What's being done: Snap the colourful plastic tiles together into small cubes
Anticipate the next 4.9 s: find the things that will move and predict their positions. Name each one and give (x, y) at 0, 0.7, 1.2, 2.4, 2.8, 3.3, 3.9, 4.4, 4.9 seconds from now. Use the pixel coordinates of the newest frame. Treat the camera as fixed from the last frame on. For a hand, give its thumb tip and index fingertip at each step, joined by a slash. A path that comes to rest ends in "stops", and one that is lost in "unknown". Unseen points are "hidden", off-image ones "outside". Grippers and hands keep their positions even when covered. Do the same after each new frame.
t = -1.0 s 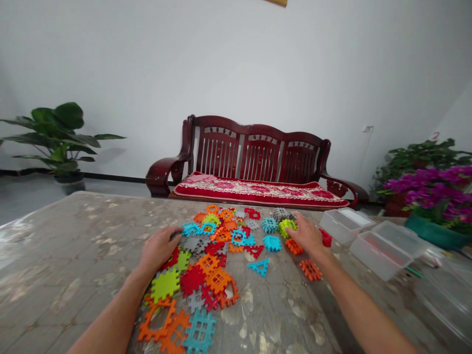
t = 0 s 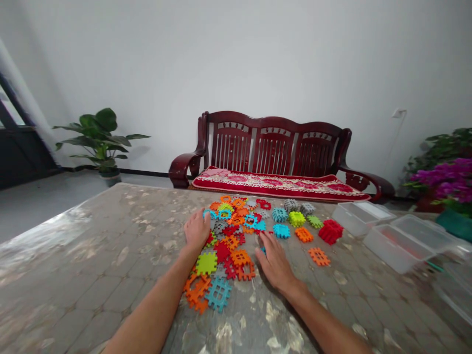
pile of colourful plastic tiles: (225, 244) (227, 245) (233, 229) (237, 230) (235, 231) (234, 233) (237, 236) (237, 238) (234, 240)
solid lime green square tile: (206, 264) (208, 262) (232, 243) (243, 229) stops
left hand: (207, 214)/(205, 210) (214, 310)/(219, 256) (257, 269)/(257, 242) (244, 191)/(239, 186) (246, 198)/(243, 196) (243, 205)/(238, 206) (262, 213)/(265, 203) (253, 200)/(251, 205) (239, 202)/(236, 205)
right hand: (258, 250)/(258, 235) (259, 246)/(258, 237) (265, 243)/(258, 236) (270, 240)/(260, 237) (267, 240)/(259, 238) stops

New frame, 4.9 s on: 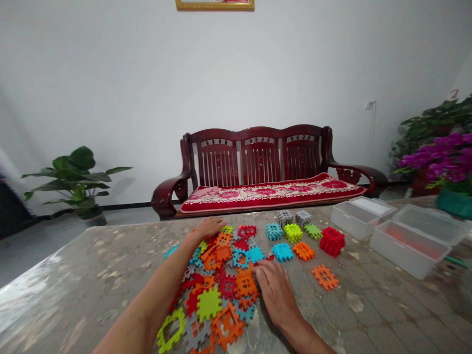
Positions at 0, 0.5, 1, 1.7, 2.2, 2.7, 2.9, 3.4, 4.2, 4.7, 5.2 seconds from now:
pile of colourful plastic tiles: (220, 279) (210, 285) (203, 288) stops
solid lime green square tile: (209, 303) (209, 303) (209, 303) (207, 305) (237, 260) (293, 226) stops
left hand: (228, 224)/(225, 227) (185, 236)/(189, 233) (167, 248)/(174, 242) (171, 257)/(178, 253) stops
right hand: (260, 269)/(252, 273) (259, 268)/(252, 273) (258, 270)/(252, 274) (198, 327)/(207, 286) (235, 269)/(235, 245) (291, 228)/(293, 213) (291, 229)/(293, 215) (292, 232)/(294, 213) (269, 229)/(265, 220) (235, 219)/(235, 219) (234, 225)/(236, 226)

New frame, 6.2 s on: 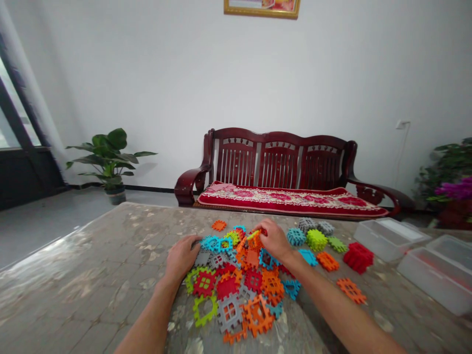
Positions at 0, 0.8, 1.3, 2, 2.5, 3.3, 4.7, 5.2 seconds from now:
lime green window tile: (252, 236) (255, 250) (256, 251) (319, 234) stops
lime green tile with cut-out: (232, 238) (232, 238) (232, 238) (232, 238) (232, 238) (232, 238) (227, 241) (260, 245)
right hand: (263, 235)/(253, 232) (253, 257)/(254, 239) (254, 258)/(252, 244) (322, 238)/(316, 221) (314, 236)/(320, 223) (292, 240)/(287, 228) (231, 244)/(223, 242) (271, 244)/(261, 243)

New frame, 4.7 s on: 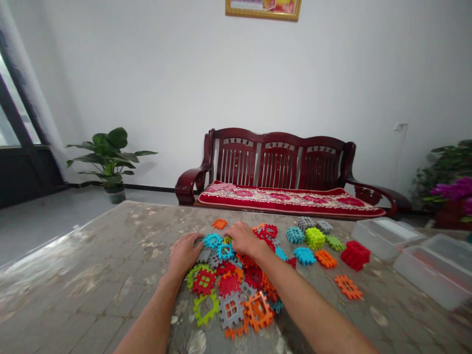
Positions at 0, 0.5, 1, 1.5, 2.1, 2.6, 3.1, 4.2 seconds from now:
lime green tile with cut-out: (228, 239) (259, 242) (267, 260) (267, 258) (316, 232) stops
lime green triangular tile: hidden (231, 234) (231, 234) (231, 234) (231, 234) (231, 234) (232, 233) (263, 255)
right hand: (232, 242)/(224, 240) (271, 242)/(260, 240) (278, 268)/(267, 251) (272, 267)/(266, 252) (319, 232)/(324, 223) (303, 235)/(300, 227) (237, 238)/(228, 228) (270, 260)/(260, 239)

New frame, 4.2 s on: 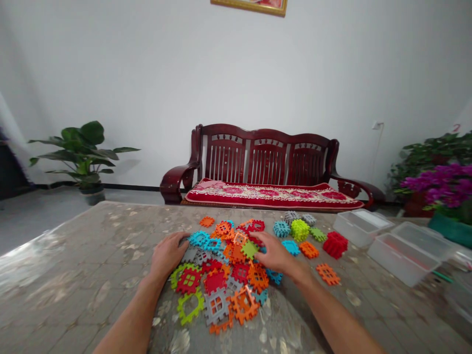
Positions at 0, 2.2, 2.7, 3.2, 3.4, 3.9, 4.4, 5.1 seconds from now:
lime green triangular tile: (249, 250) (318, 236) stops
right hand: (257, 254)/(247, 235) (315, 234)/(313, 227) unknown

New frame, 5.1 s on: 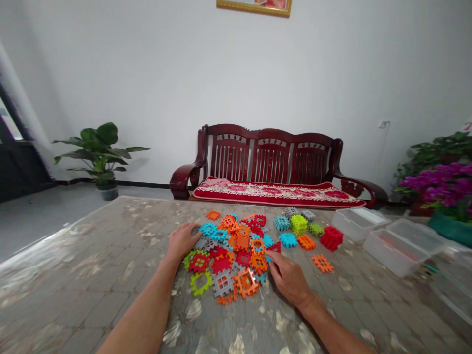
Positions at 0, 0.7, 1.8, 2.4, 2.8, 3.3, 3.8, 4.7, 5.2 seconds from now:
pile of colourful plastic tiles: (230, 254) (230, 254) (230, 254) (230, 254) (230, 254) (238, 254) (239, 248) (237, 247) (233, 248)
lime green square frame tile: (201, 282) (201, 282) (201, 282) (201, 282) (209, 270) (218, 248) (216, 243) (207, 241) (208, 242)
red window tile: (198, 263) (198, 263) (204, 256) (240, 250) stops
lime green triangular tile: (190, 260) (190, 260) (200, 250) (242, 235) stops
left hand: (200, 232)/(200, 227) (193, 225)/(197, 223) (203, 257)/(197, 251) (224, 245)/(219, 236) (203, 285)/(208, 271) (222, 249)/(216, 232) (237, 282)/(235, 245) (201, 230)/(199, 228) (203, 231)/(205, 232)
right hand: (274, 263)/(262, 253) (271, 264)/(261, 259) (270, 264)/(262, 262) (270, 265)/(262, 264) (269, 266)/(261, 264) (270, 266)/(261, 262) (272, 265)/(265, 259) (273, 265)/(263, 259) (256, 244)/(248, 234)

